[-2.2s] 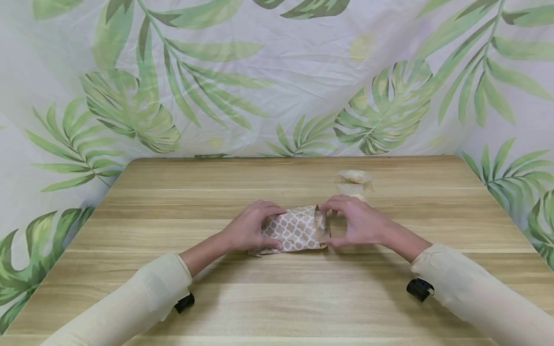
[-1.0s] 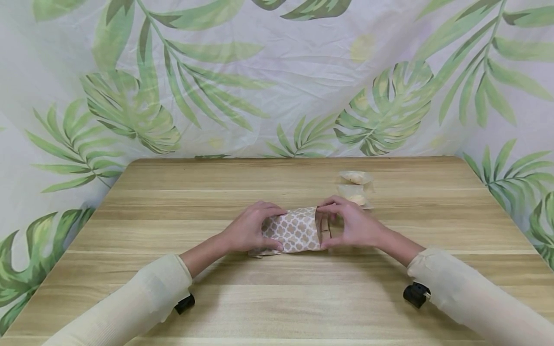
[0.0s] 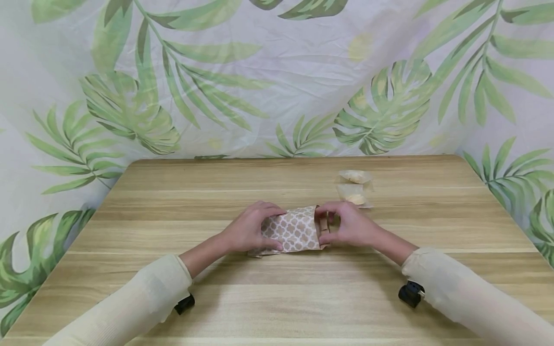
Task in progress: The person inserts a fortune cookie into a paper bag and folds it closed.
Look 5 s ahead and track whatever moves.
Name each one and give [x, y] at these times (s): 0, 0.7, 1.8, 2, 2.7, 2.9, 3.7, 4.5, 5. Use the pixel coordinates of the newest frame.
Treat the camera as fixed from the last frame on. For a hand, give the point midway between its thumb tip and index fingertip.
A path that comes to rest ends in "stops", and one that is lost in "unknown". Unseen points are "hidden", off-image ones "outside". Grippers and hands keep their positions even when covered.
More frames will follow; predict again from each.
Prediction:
wrapped fortune cookie: [354, 197] [354, 197] [352, 198] [352, 198] [350, 208] [351, 209] [351, 209] [346, 214] [344, 215]
right hand: [305, 228] [312, 221] [340, 196] [341, 196] [343, 210] [345, 212] [344, 207] [340, 210] [338, 212]

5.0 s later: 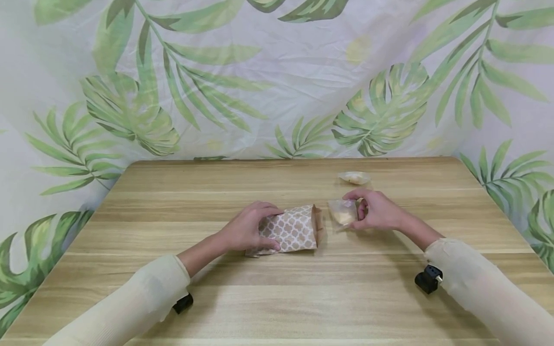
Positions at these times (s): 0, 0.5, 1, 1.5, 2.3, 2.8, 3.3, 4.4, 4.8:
wrapped fortune cookie: [343, 215] [343, 215] [343, 213] [340, 211] [331, 221] [330, 223] [328, 222] stops
right hand: [337, 213] [337, 212] [339, 211] [335, 209] [327, 218] [324, 220] [319, 219] [313, 219] [311, 219]

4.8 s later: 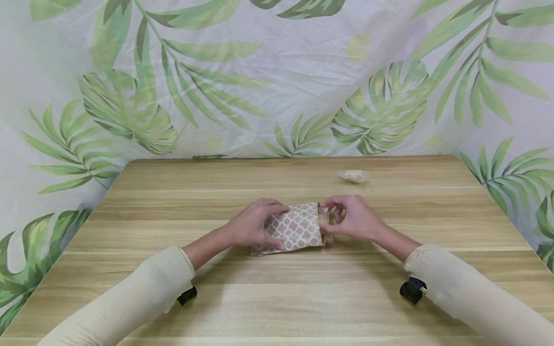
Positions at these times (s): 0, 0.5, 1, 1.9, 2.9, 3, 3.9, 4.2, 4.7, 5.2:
right hand: [310, 217] [312, 222] [310, 224] [310, 216] [314, 219] [313, 220] [306, 218] [305, 221] [307, 220] [320, 208]

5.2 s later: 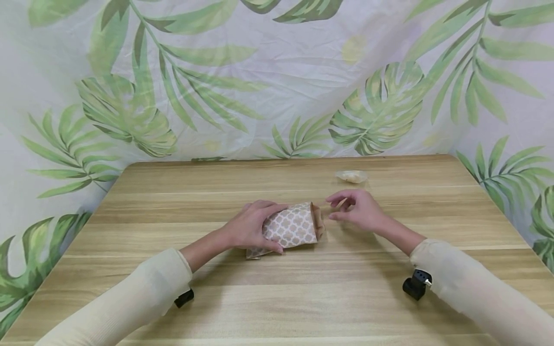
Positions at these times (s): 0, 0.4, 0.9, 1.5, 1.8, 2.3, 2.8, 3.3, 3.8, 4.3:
right hand: [318, 209] [326, 203] [336, 191] [342, 178] [343, 178] [342, 178] [340, 178] [342, 174] [342, 176] [343, 181]

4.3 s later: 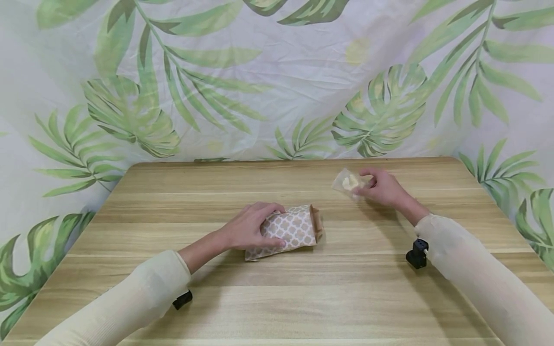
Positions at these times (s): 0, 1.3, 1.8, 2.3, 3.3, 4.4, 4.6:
wrapped fortune cookie: [349, 184] [349, 188] [349, 190] [351, 191] [348, 198] [343, 207] [341, 209]
right hand: [346, 183] [340, 187] [339, 189] [342, 192] [339, 198] [335, 207] [334, 209]

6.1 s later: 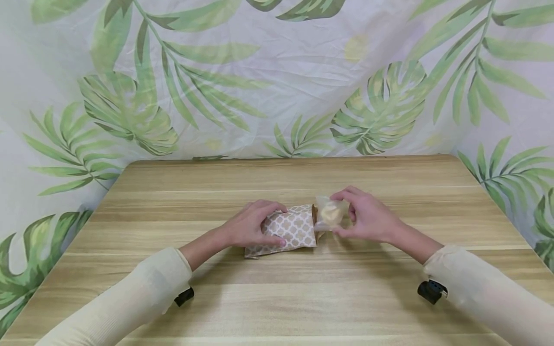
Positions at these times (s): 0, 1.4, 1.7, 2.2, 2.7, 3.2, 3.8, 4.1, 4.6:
wrapped fortune cookie: [331, 213] [328, 226] [325, 225] [326, 226] [319, 224] [319, 223] [317, 224] [317, 224] [325, 224]
right hand: [322, 215] [320, 226] [314, 225] [317, 225] [305, 224] [306, 222] [306, 219] [306, 222] [321, 221]

